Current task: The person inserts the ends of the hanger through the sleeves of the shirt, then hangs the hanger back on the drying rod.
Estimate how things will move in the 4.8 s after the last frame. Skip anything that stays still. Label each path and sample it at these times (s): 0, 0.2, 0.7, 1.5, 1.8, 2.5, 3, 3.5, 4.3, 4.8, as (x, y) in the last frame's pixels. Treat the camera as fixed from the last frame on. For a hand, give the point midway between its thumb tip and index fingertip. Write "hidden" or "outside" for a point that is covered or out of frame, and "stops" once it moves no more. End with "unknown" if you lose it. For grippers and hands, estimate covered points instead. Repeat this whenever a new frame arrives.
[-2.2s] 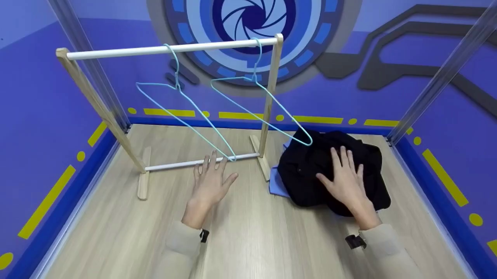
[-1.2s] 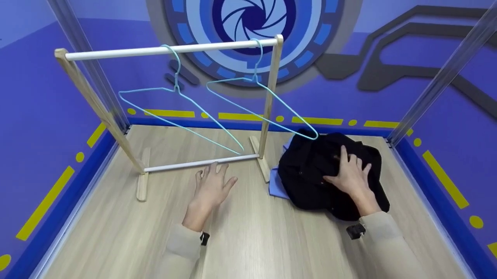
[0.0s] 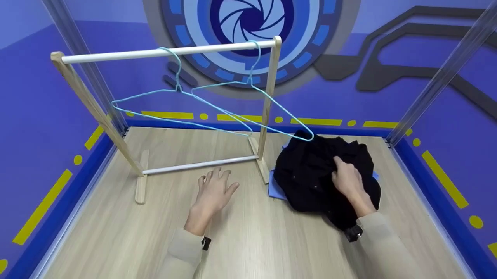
black shirt: (327, 177) (325, 178) (322, 178) (317, 181) (311, 184) (301, 189) (297, 191) (298, 195) (289, 204) (283, 212)
left hand: (237, 179) (238, 181) (245, 183) (258, 187) (260, 186) (265, 192) (260, 200) (260, 202) (263, 201) (263, 197)
right hand: (337, 167) (332, 169) (320, 173) (304, 184) (292, 192) (276, 209) (280, 198) (301, 180) (282, 195) (277, 205)

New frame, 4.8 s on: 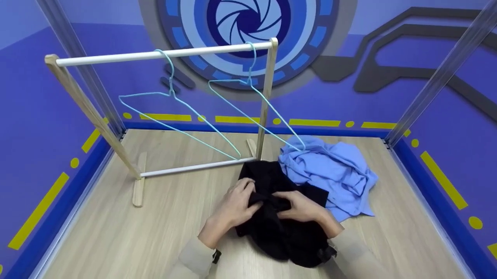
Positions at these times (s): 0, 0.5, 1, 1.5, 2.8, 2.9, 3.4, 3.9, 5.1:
black shirt: (281, 214) (277, 218) (273, 218) (269, 215) (261, 208) (261, 208) (262, 207) (263, 207) (265, 202)
left hand: (260, 199) (262, 198) (256, 198) (245, 191) (243, 190) (243, 192) (243, 200) (247, 199) (244, 187)
right hand: (275, 208) (272, 215) (275, 207) (282, 196) (296, 175) (298, 173) (301, 168) (299, 172) (302, 166)

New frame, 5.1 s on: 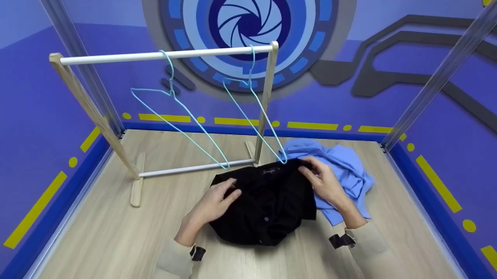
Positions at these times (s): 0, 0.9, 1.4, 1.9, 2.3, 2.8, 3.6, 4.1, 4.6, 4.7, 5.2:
black shirt: (263, 203) (268, 196) (262, 195) (257, 201) (256, 202) (254, 205) stops
left hand: (243, 188) (225, 199) (213, 179) (210, 177) (219, 179) (238, 180) (237, 181) (230, 178) (225, 174) (224, 173) (218, 172)
right hand: (301, 168) (320, 155) (316, 160) (308, 166) (304, 169) (302, 172) (299, 177) (293, 181) (297, 197) (298, 201) (309, 202)

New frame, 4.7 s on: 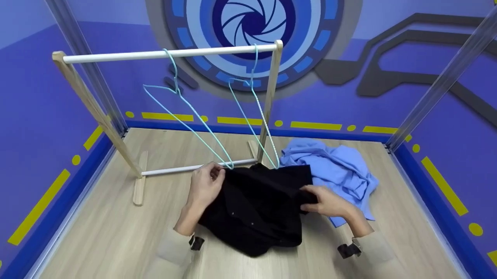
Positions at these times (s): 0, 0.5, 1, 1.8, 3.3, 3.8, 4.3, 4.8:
left hand: (226, 173) (221, 171) (219, 171) (221, 174) (229, 178) (233, 179) stops
right hand: (301, 201) (312, 203) (318, 181) (333, 172) (287, 190) (288, 192) (296, 183) (299, 186)

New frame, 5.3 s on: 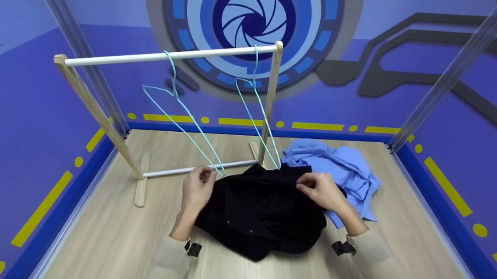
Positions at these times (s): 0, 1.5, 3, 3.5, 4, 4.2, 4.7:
light blue wire hanger: (175, 96) (175, 96) (190, 92) (192, 92) (190, 92) (188, 93) (181, 93)
left hand: (217, 175) (215, 137) (197, 141) (188, 141) (184, 142) (182, 143) (174, 145)

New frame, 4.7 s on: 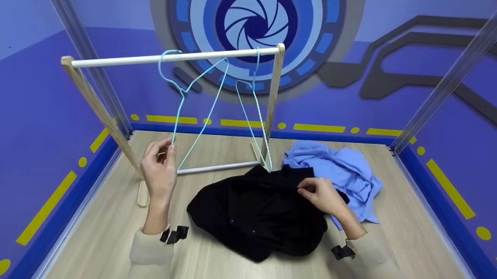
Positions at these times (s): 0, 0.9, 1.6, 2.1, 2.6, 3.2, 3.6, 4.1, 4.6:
light blue wire hanger: (184, 94) (184, 115) (186, 133) (188, 137) (198, 147) (204, 157) (211, 165) (217, 171) (228, 173)
left hand: (176, 146) (172, 164) (167, 177) (164, 182) (168, 186) (173, 191) (178, 195) (185, 199) (195, 199)

